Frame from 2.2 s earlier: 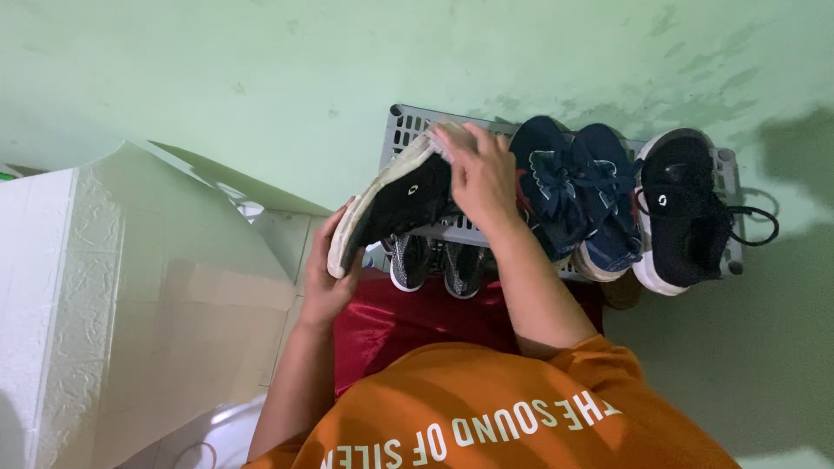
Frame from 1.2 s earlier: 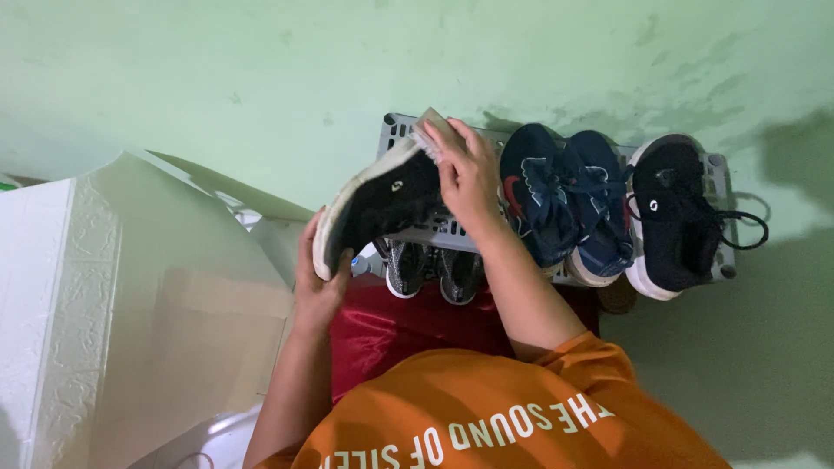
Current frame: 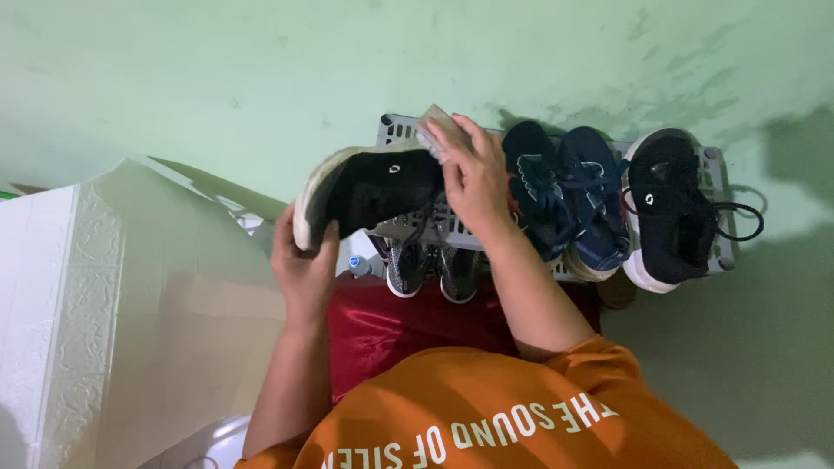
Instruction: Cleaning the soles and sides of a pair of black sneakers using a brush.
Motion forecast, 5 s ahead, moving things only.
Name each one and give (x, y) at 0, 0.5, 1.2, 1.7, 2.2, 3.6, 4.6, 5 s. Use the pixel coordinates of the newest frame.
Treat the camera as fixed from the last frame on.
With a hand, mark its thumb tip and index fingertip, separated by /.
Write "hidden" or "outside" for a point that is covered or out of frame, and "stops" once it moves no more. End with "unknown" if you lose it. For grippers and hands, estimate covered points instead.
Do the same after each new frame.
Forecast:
black sneaker with white sole: (365, 190) (385, 172) (351, 205) (359, 214) (381, 204) (373, 206) (386, 213) (404, 193)
beige scrub brush: (442, 133) (330, 219) (371, 155) (381, 153) (376, 179) (435, 159) (436, 155) (369, 193)
left hand: (338, 227)/(303, 203) (346, 198)/(327, 177) (341, 231)/(285, 196) (364, 251)/(315, 198) (387, 244)/(340, 203) (342, 260)/(305, 225) (344, 264)/(328, 235) (359, 257)/(340, 214)
right hand: (449, 151)/(430, 122) (344, 238)/(302, 233) (381, 172)/(358, 143) (392, 171)/(368, 142) (384, 203)/(356, 177) (440, 180)/(413, 155) (441, 175)/(415, 147) (380, 207)/(342, 195)

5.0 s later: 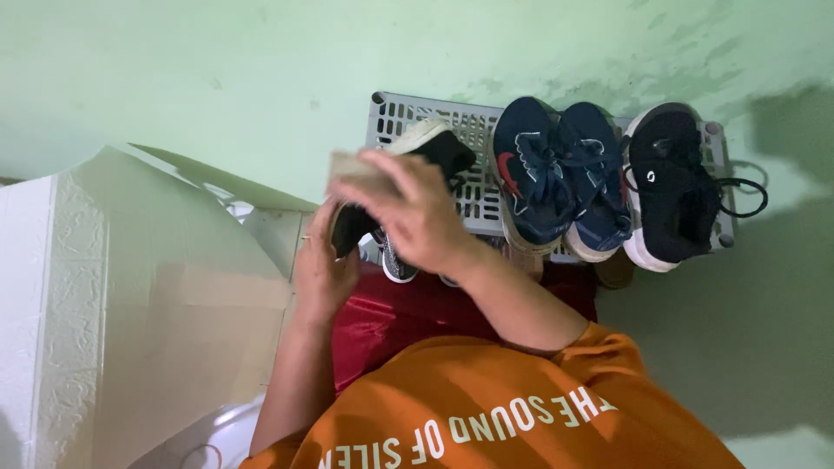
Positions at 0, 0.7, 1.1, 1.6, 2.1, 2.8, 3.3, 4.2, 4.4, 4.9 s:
black sneaker with white sole: (397, 176) (382, 180) (376, 156) (373, 171) (382, 155) (380, 174) (403, 164) (401, 157) (391, 169) (388, 180)
beige scrub brush: (361, 177) (446, 120) (334, 211) (402, 146) (359, 205) (417, 133) (370, 194) (374, 188) (415, 146) (440, 141)
left hand: (353, 244)/(332, 200) (355, 237)/(319, 195) (365, 229)/(304, 182) (371, 228)/(314, 187) (380, 231)/(320, 185) (373, 233)/(332, 200) (348, 225)/(330, 213) (348, 213)/(337, 217) (348, 210)/(338, 217) (365, 232)/(338, 207)
right hand: (373, 191)/(333, 180) (455, 144)/(431, 116) (356, 227)/(316, 222) (410, 167)/(380, 147) (375, 220)/(344, 213) (427, 153)/(398, 132) (379, 208)/(348, 199) (386, 208)/(353, 196) (424, 167)/(397, 145) (450, 166)/(427, 142)

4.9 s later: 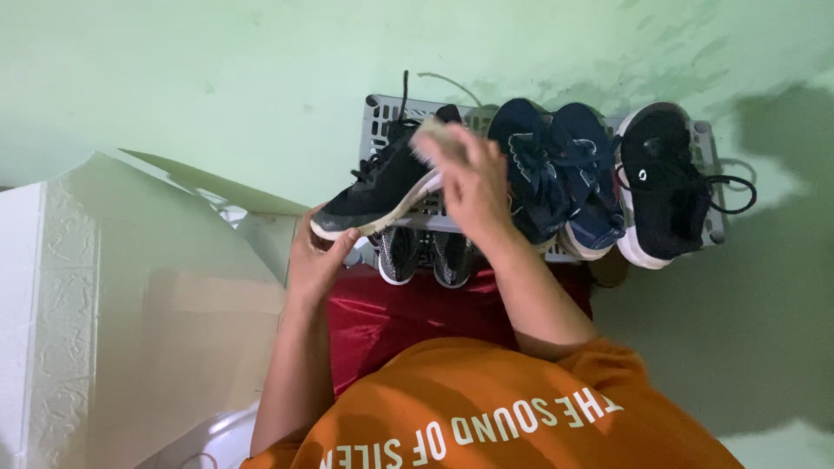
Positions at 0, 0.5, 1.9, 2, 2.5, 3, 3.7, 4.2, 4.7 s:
black sneaker with white sole: (384, 180) (386, 188) (375, 179) (367, 174) (378, 187) (376, 186) (371, 184) (369, 181) (389, 172)
beige scrub brush: (437, 141) (418, 144) (451, 147) (458, 149) (387, 163) (382, 145) (404, 133) (388, 146) (439, 129)
left hand: (362, 232)/(335, 207) (372, 239)/(336, 201) (348, 235)/(309, 179) (342, 236)/(301, 185) (343, 232)/(324, 198) (344, 237)/(329, 200) (335, 239)/(324, 189) (337, 242)/(324, 181) (368, 211)/(338, 166)
right hand: (446, 165)/(423, 141) (425, 171)/(398, 143) (460, 169)/(439, 143) (474, 170)/(450, 148) (393, 181)/(365, 162) (392, 164)/(361, 143) (418, 163)/(392, 144) (397, 169)/(369, 147) (441, 148)/(425, 118)

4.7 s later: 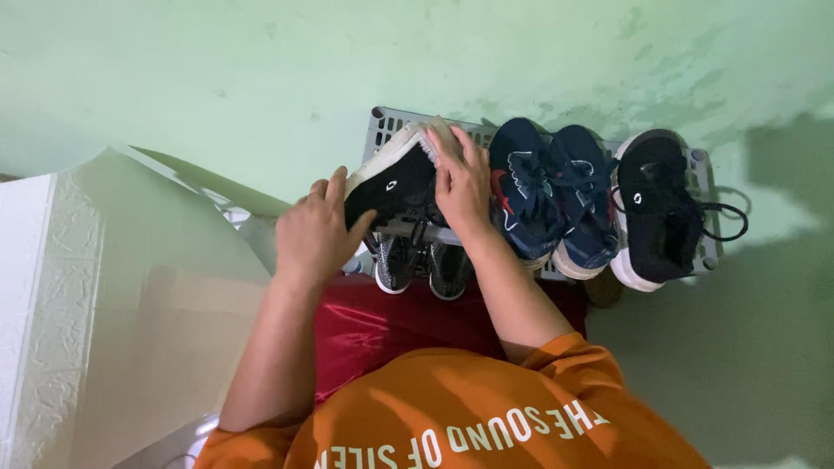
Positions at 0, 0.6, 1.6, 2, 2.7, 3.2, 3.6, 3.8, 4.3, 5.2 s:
black sneaker with white sole: (390, 181) (392, 188) (392, 153) (386, 179) (352, 219) (353, 226) (344, 202) (347, 184) (353, 158) (346, 177)
beige scrub brush: (440, 142) (444, 144) (441, 142) (365, 254) (399, 164) (362, 186) (426, 135) (424, 124) (357, 188) (351, 196)
left hand: (368, 218)/(340, 172) (410, 176)/(384, 147) (410, 192)/(353, 116) (397, 244)/(372, 158) (334, 275)/(323, 197) (330, 283)/(330, 212) (345, 258)/(307, 182) (359, 222)/(301, 160) (375, 199)/(311, 155) (348, 214)/(292, 193)
right hand: (441, 160)/(427, 131) (447, 162)/(439, 131) (462, 171)/(452, 124) (380, 265)/(346, 277) (410, 184)/(390, 166) (371, 208)/(345, 192) (436, 152)/(420, 125) (432, 151)/(421, 123) (362, 210)/(328, 204) (365, 214)/(334, 210)

